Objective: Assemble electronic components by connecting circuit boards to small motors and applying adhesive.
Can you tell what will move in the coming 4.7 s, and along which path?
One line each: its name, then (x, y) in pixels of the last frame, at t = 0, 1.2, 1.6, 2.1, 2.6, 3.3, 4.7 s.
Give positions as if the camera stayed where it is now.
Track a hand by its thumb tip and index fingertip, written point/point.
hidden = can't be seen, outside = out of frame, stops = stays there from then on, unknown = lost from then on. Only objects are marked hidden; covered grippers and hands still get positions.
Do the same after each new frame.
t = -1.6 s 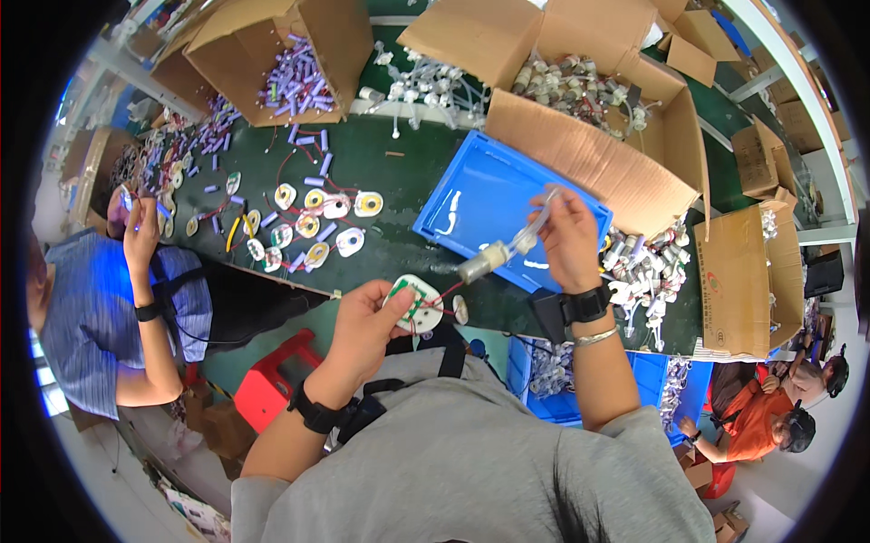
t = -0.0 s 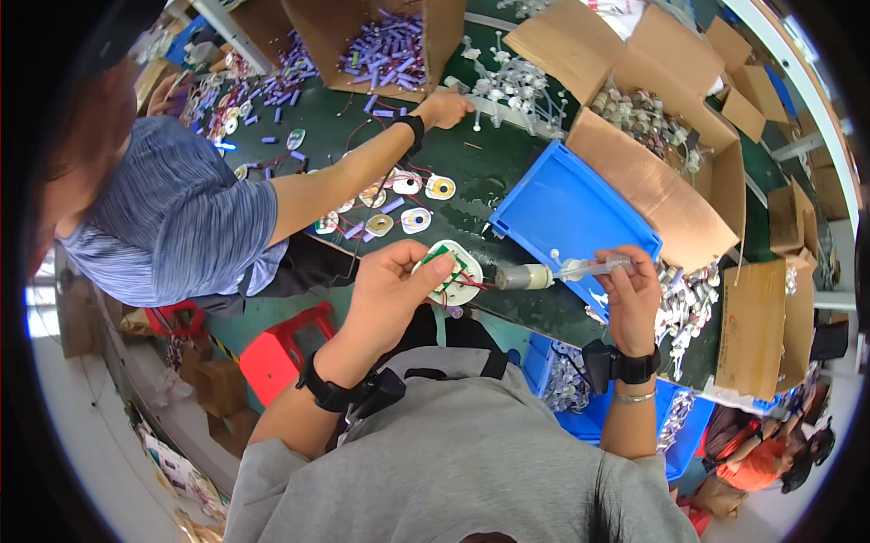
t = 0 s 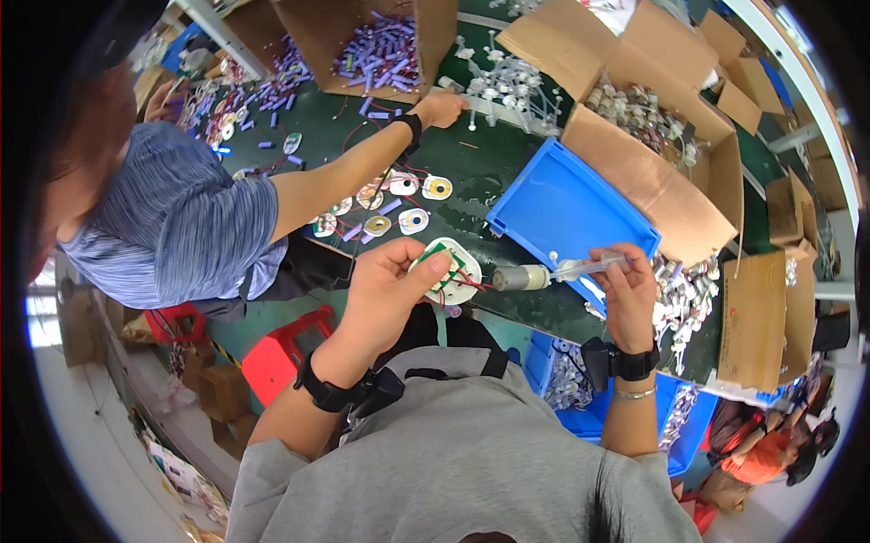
white circuit board housing with pump motor and tube: (450, 271) (589, 397) (636, 416) (606, 385) hidden hidden hidden
left hand: (444, 255)/(444, 267) (582, 393)/(586, 373) (530, 417)/(536, 410) (489, 399)/(480, 395) (494, 388)/(489, 385) (518, 384)/(513, 377) (543, 432)/(545, 424)
right hand: (612, 265)/(614, 246) (581, 418)/(563, 405) (631, 421)/(625, 413) (604, 387)/(597, 382) (590, 391)/(583, 393) (523, 454)/(517, 451) (445, 509)/(441, 506)

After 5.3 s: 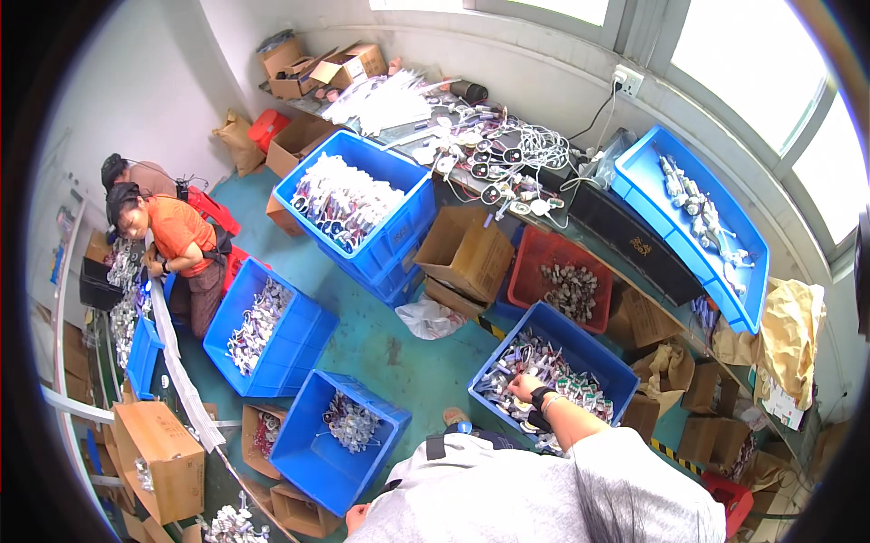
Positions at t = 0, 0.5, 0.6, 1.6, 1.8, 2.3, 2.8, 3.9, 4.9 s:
right hand: (508, 388)/(512, 388) (535, 381)/(541, 381) (534, 381)/(539, 382) (529, 385)/(534, 384) (532, 386)/(536, 384) (525, 375)/(530, 375) (519, 377)/(522, 377) (503, 286)/(507, 287) (505, 140)/(508, 139)

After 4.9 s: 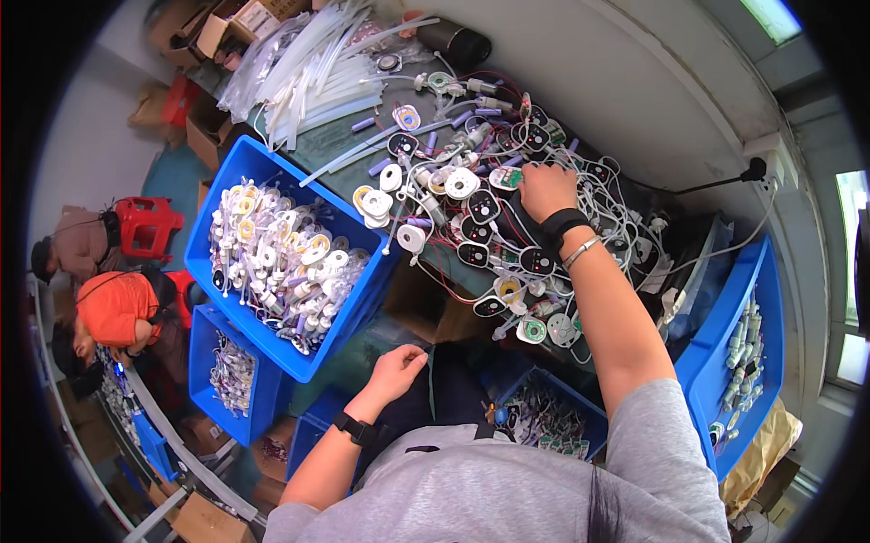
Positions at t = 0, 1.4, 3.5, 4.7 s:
white circuit board housing with purple battery: (508, 178) (521, 230) (371, 244) (372, 269)
left hand: (423, 358)/(420, 355) (541, 204)/(537, 219) (331, 238)/(365, 239) (325, 271)/(366, 275)
right hand: (523, 183)/(529, 179) (553, 220)/(552, 216) (578, 195)/(579, 188) (580, 210)/(581, 203)

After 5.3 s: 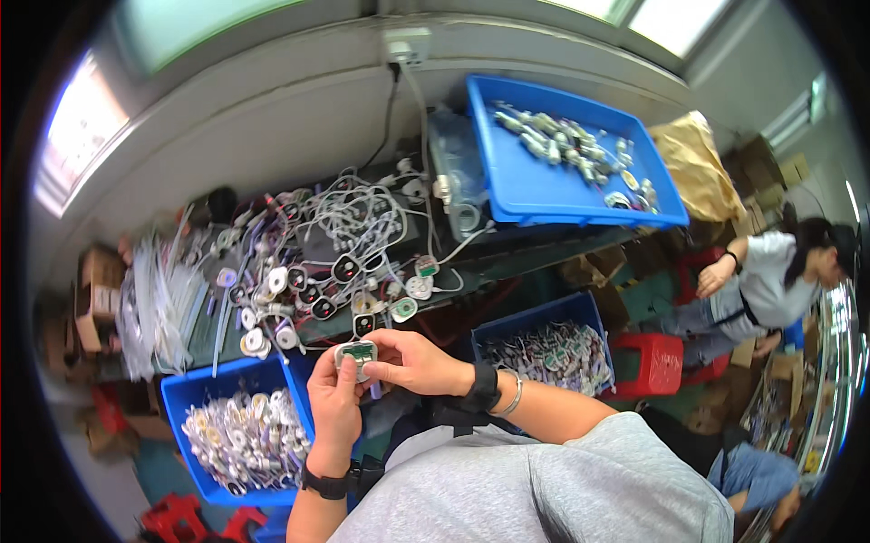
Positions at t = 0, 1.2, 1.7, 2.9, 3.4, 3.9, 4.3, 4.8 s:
white circuit board housing with purple battery: (356, 360) (677, 533) outside outside hidden hidden hidden hidden
left hand: (347, 358)/(354, 349) (329, 381)/(336, 380) (328, 372)/(334, 369) (343, 376)/(339, 376) (335, 424)/(327, 424) (324, 419)/(323, 402) (245, 491)/(233, 402) (322, 314)/(320, 297)
right hand: (369, 369)/(357, 354) (683, 533)/(676, 532) outside (672, 542)/outside (566, 482)/(567, 476) (628, 362)/(626, 358) (416, 292)/(414, 287) (375, 250)/(372, 247)

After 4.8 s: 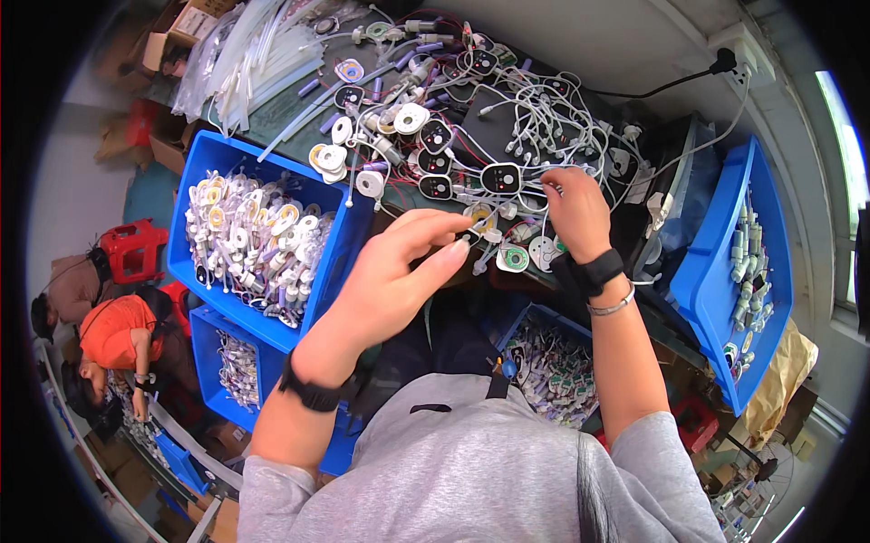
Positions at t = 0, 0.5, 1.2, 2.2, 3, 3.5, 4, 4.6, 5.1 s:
white circuit board housing with battery and LED light: (502, 178) (502, 171) (508, 166) (471, 131) (388, 114) (303, 108) (270, 193) (328, 354) (422, 430)
left hand: (462, 260)/(470, 221) (501, 195)/(502, 159) (505, 177)/(503, 160) (470, 132)/(468, 131) (361, 109)/(364, 103) (266, 94)/(281, 81) (210, 175)/(239, 159) (289, 334)/(320, 304) (416, 434)/(434, 400)
right hand: (547, 189)/(546, 183) (531, 179)/(531, 173) (533, 167)/(533, 165) (557, 149)/(557, 146) (498, 200)/(499, 180) (528, 235)/(532, 222) (429, 272)/(429, 254) (440, 405)/(445, 393) (498, 452)/(501, 438)

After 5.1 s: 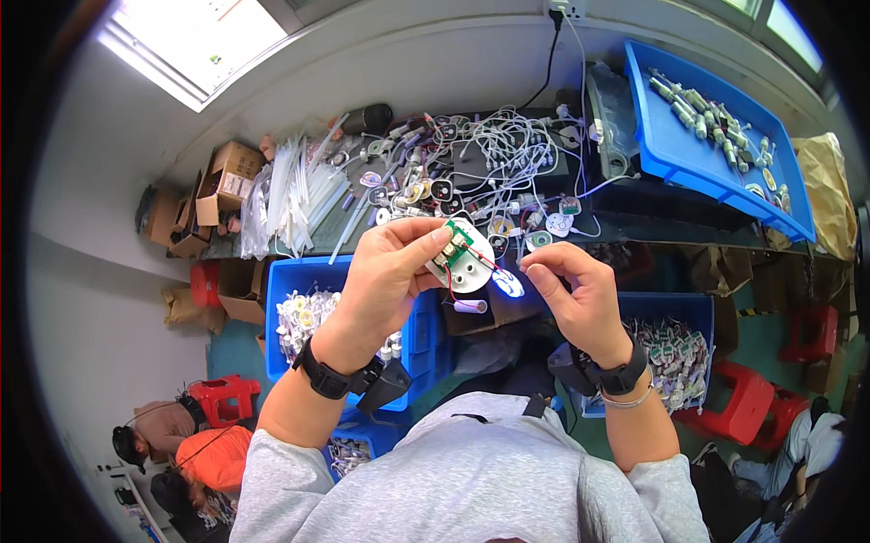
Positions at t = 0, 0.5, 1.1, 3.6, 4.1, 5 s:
white circuit board housing with battery and LED light: (459, 255) (597, 313) (740, 527) hidden hidden hidden
left hand: (443, 228)/(454, 225) (595, 296)/(594, 286) (551, 285)/(551, 285) (466, 274)/(461, 273) (408, 308)/(406, 307) (429, 326)/(431, 327)
right hand: (531, 273)/(529, 265) (598, 334)/(591, 320) (737, 527)/(739, 522) (512, 496)/(508, 491) (594, 404)/(598, 403) (598, 366)/(601, 363)

